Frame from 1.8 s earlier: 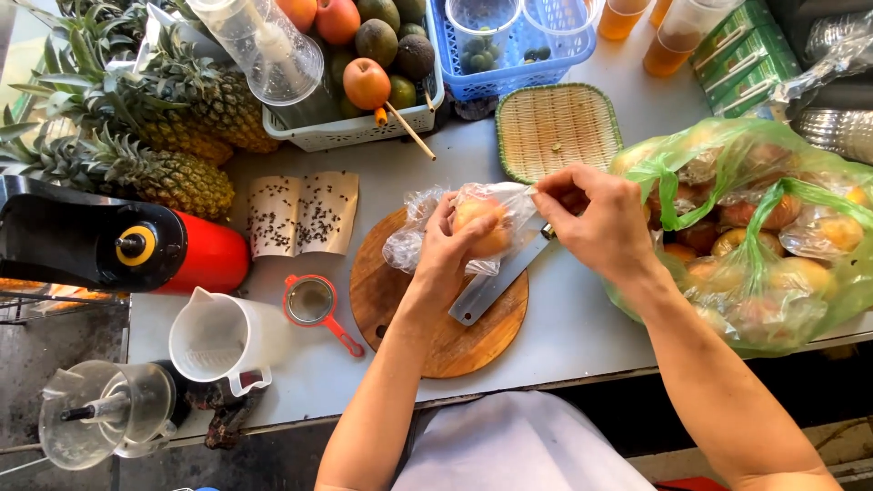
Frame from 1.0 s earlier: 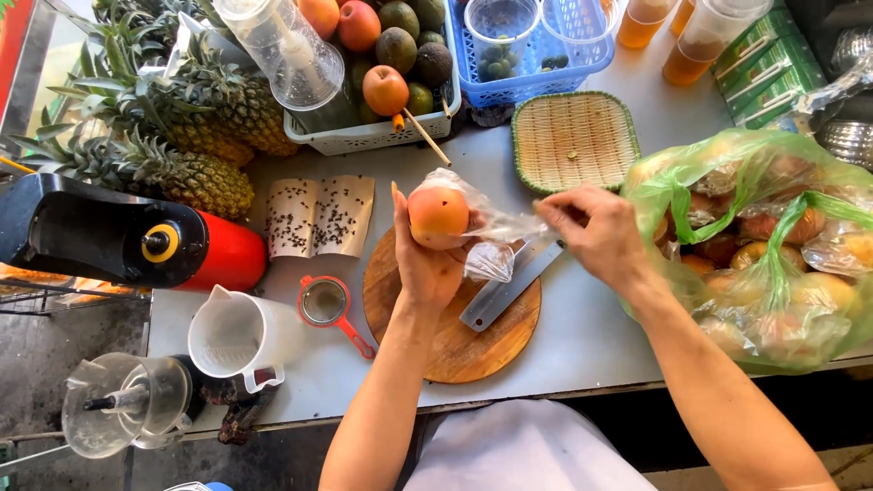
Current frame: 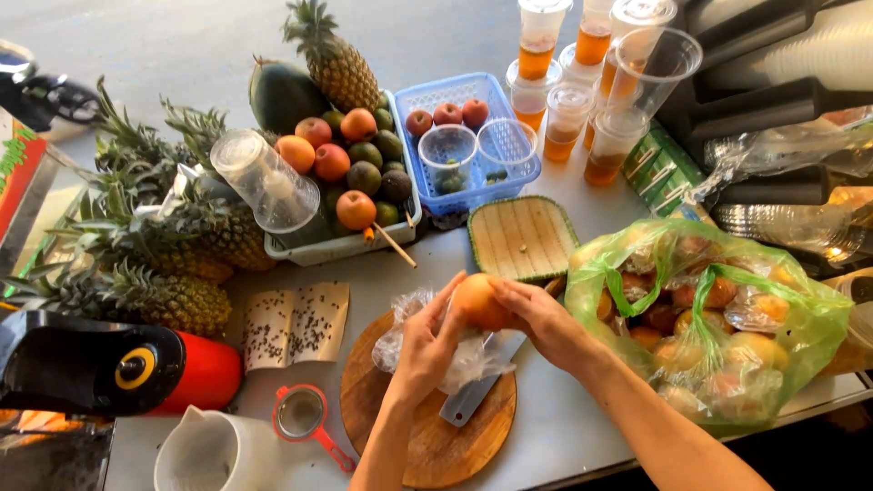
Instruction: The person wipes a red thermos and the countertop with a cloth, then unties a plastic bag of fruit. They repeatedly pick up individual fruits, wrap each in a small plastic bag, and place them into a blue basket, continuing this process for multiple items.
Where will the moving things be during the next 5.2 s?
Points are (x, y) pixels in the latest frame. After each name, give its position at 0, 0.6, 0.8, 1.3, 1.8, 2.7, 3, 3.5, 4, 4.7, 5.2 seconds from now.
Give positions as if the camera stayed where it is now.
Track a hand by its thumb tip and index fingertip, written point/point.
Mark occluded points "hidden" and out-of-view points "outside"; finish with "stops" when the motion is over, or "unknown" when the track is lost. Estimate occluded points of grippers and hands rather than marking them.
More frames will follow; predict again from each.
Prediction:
red-orange apple: (480, 301) (517, 250) (526, 215) (446, 83) (423, 118) (424, 140) stops
yellowish apple: hidden hidden hidden hidden hidden hidden hidden hidden (674, 364) (675, 352) (523, 310)
small clear plastic bag: (467, 357) (427, 326) (420, 326) (424, 330) (428, 334) (422, 330) (420, 326) (437, 333) (449, 340) (409, 354) (409, 354)
small clear plastic bag: hidden hidden hidden hidden hidden hidden hidden hidden (674, 364) (676, 348) (523, 307)
left hand: (470, 311)/(468, 277) (393, 303)/(415, 314) (371, 316)/(390, 331) (407, 347)/(409, 346) (418, 364)/(416, 359) (417, 362)/(414, 359) (405, 355)/(402, 347) (410, 355)/(392, 334) (501, 348)/(501, 336) (542, 347)/(546, 334) (489, 294)/(518, 281)
right hand: (503, 284)/(476, 289) (545, 235)/(502, 243) (555, 188)/(514, 203) (436, 96)/(452, 64) (422, 135)/(423, 113) (424, 151)/(434, 144) (436, 111)/(445, 105) (638, 259)/(633, 254) (672, 376)/(669, 338) (666, 375)/(676, 322) (527, 322)/(528, 282)

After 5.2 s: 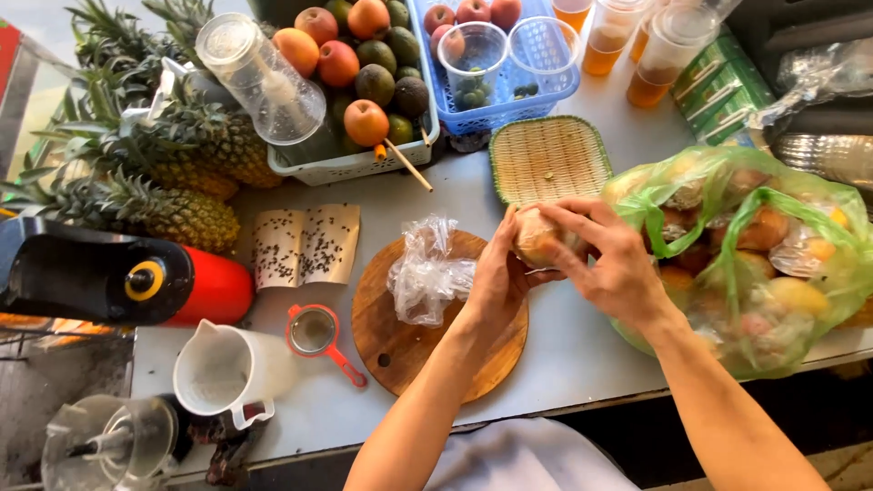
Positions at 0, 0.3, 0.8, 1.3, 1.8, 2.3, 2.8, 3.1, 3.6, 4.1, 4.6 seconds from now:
yellowish apple: (542, 236) (500, 240) (476, 246) (471, 251) (491, 265) (483, 252) (464, 265) (465, 258) (444, 260) (464, 260) (549, 205)
small clear plastic bag: (542, 232) (501, 235) (477, 240) (485, 248) (514, 257) (503, 240) (492, 239) (487, 254) (479, 265) (437, 241) (440, 277)
left hand: (505, 216)/(538, 205) (468, 219)/(502, 219) (441, 216)/(471, 229) (472, 221)/(484, 234) (491, 243)/(493, 240) (498, 257)/(487, 237) (473, 280)/(481, 247) (480, 258)/(470, 233) (412, 252)/(456, 229) (423, 232)/(441, 208) (375, 242)/(392, 253)
right hand: (545, 248)/(551, 204) (518, 236)/(517, 215) (506, 237)/(510, 213) (501, 243)/(496, 228) (526, 232)/(529, 221) (512, 222)/(502, 222) (506, 223)/(496, 208) (493, 224)/(476, 214) (484, 247)/(473, 229) (464, 295)/(461, 227) (548, 214)/(546, 175)

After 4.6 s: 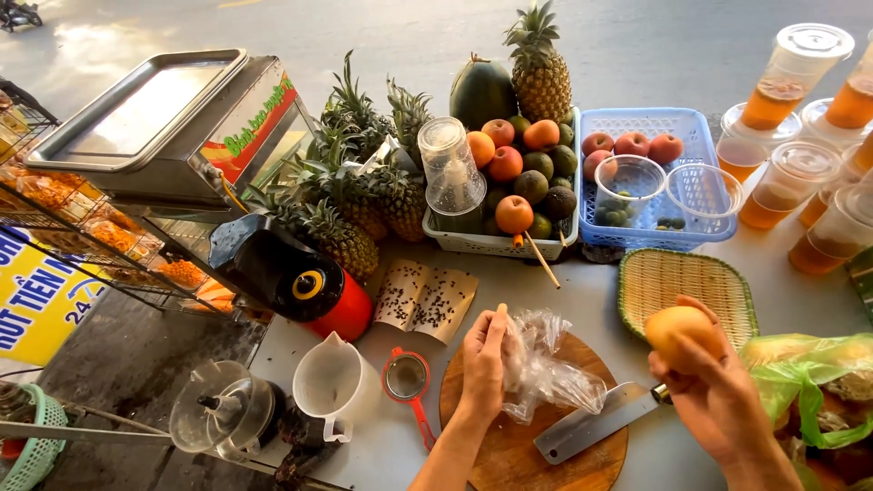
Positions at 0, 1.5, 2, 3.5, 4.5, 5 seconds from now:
yellowish apple: (682, 337) (605, 125) stops
yellow-red apple: hidden hidden hidden hidden (618, 379) (592, 368)
small clear plastic bag: (548, 368) (535, 386) (536, 392) (517, 365) stops
small clear plastic bag: hidden hidden hidden hidden (649, 374) (624, 372)
left hand: (497, 314)/(507, 329) (497, 392)/(492, 374) (496, 397)/(491, 382) (755, 457)/(771, 417) (646, 397)/(622, 365) (585, 361)/(594, 344)
right hand: (681, 345)/(684, 307) (601, 144)/(605, 110) (601, 138)/(600, 93) (872, 390)/outside (659, 394)/(665, 371) (654, 376)/(651, 360)

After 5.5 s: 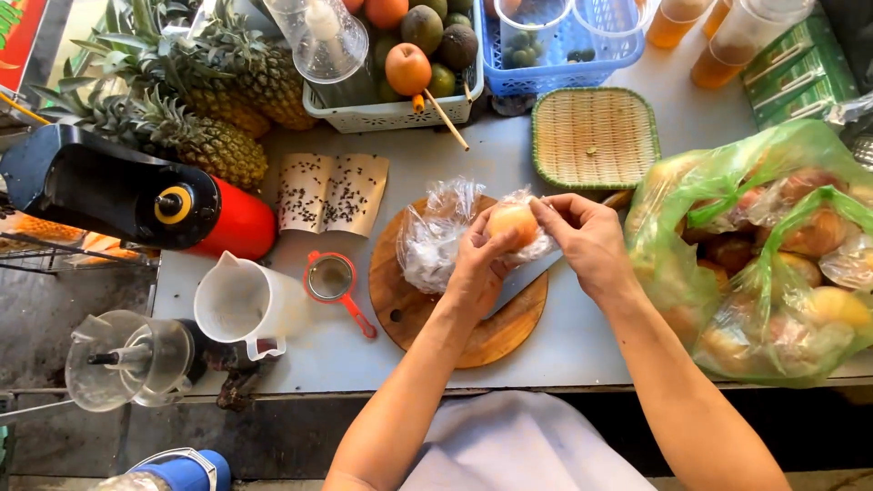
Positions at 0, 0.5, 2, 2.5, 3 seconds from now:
yellow-red apple: (511, 225) (498, 220) outside outside outside
small clear plastic bag: (529, 229) (521, 203) hidden (471, 254) (474, 245)
left hand: (510, 234)/(511, 207) (484, 231)/(497, 175) unknown
right hand: (539, 205)/(535, 207) (522, 240)/(528, 185) outside (647, 2)/outside unknown

